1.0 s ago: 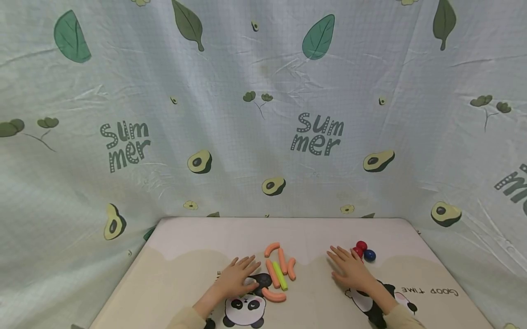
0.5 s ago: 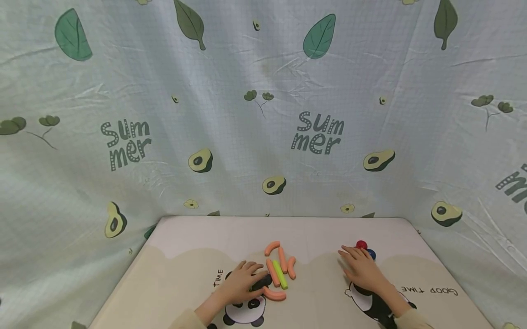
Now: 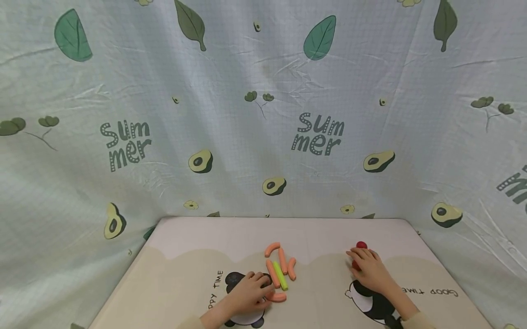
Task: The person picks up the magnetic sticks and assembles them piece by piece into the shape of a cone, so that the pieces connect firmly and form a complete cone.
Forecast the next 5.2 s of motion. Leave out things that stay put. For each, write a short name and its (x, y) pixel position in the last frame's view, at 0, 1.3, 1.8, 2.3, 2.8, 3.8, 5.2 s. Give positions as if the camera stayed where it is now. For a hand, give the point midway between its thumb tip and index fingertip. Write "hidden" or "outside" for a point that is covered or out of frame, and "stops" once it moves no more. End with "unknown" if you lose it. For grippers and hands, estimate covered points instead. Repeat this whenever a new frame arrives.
curved orange magnetic stick: (276, 298) (278, 300) (280, 300) (284, 297) (290, 297) (299, 290) (305, 284)
red magnetic ball: (356, 265) (358, 265) (357, 265) (356, 264) (356, 265) (358, 267) (338, 275)
left hand: (270, 296) (273, 302) (276, 299) (280, 296) (285, 296) (292, 290) (297, 284)
right hand: (345, 261) (353, 263) (352, 264) (349, 264) (351, 265) (352, 266) (331, 275)

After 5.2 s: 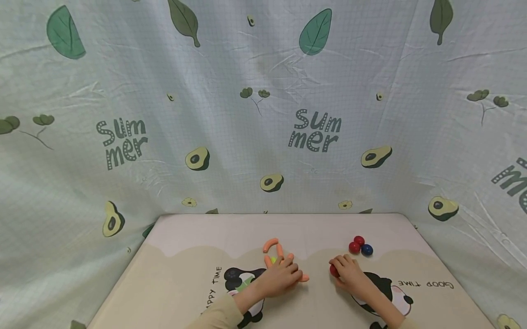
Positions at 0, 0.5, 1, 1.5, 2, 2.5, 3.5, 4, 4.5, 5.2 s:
red magnetic ball: (335, 270) (326, 272) (320, 274) (317, 277) (315, 279) (315, 284) (313, 291) (309, 294) stops
left hand: (295, 279) (295, 278) (296, 279) (298, 280) (300, 283) (303, 284) (301, 287) (299, 289) (299, 289) (301, 294)
right hand: (329, 270) (319, 274) (313, 276) (310, 279) (308, 281) (308, 285) (318, 283) (329, 272) (341, 257) (350, 246)

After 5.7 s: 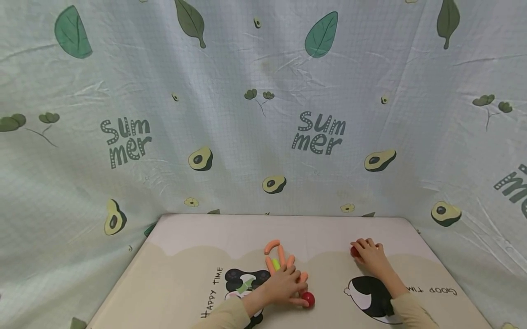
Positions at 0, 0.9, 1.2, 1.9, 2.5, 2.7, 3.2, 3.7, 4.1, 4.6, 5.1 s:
curved orange magnetic stick: (303, 279) (304, 279) (304, 279) (305, 279) (305, 279) (306, 279) (307, 279) (309, 279) (311, 278) (314, 277) (315, 275)
red magnetic ball: (308, 300) (308, 301) (307, 300) (308, 300) (308, 301) (308, 301) (308, 301) (308, 302) (308, 301) (307, 295) (304, 285)
red magnetic ball: (355, 251) (356, 252) (355, 254) (349, 257) (338, 263) (336, 265) (331, 271) (324, 272) (322, 273) (326, 274) (329, 276)
right hand: (350, 251) (351, 251) (351, 253) (342, 258) (332, 265) (329, 266) (324, 271) (318, 273) (316, 274) (319, 275) (323, 276)

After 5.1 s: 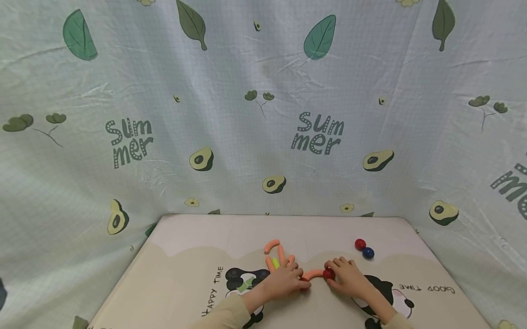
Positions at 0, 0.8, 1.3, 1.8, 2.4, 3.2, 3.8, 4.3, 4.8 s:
red magnetic ball: (304, 283) (301, 268) stops
left hand: (302, 288) (299, 267) (295, 267) (283, 257) (271, 248) (266, 250) (265, 254) (265, 259) (263, 259)

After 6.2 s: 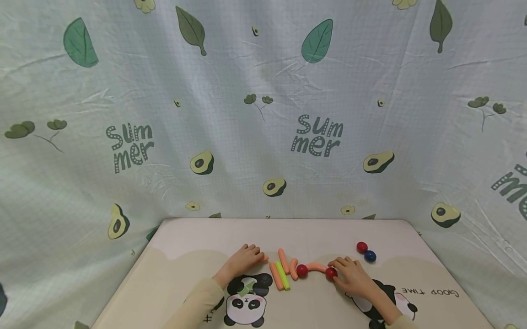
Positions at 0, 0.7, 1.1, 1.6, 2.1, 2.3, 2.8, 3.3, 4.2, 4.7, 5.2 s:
curved orange magnetic stick: (263, 259) (284, 269) (297, 276) (306, 287) (309, 290) (309, 290) (308, 290) (310, 291) (305, 281) stops
left hand: (257, 259) (282, 268) (292, 276) (300, 285) (304, 289) (303, 288) (302, 289) (304, 289) (299, 278) (301, 282) (301, 282)
right hand: (327, 273) (327, 273) (327, 274) (327, 273) (327, 273) (327, 273) (327, 274) (328, 273) (330, 277) (335, 267) (351, 251)

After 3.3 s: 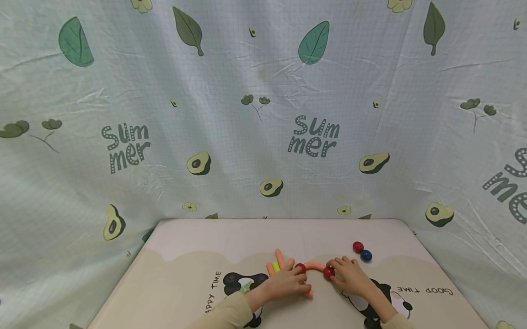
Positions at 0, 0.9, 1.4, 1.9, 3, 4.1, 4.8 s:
curved orange magnetic stick: (307, 291) (302, 280) stops
red magnetic ball: (358, 247) (358, 247) (358, 247) hidden (356, 247) (347, 249) (331, 263)
left hand: (301, 289) (296, 278) (298, 282) stops
right hand: (325, 272) (326, 277) (332, 266) (348, 250) (352, 247) (342, 250) (324, 262)

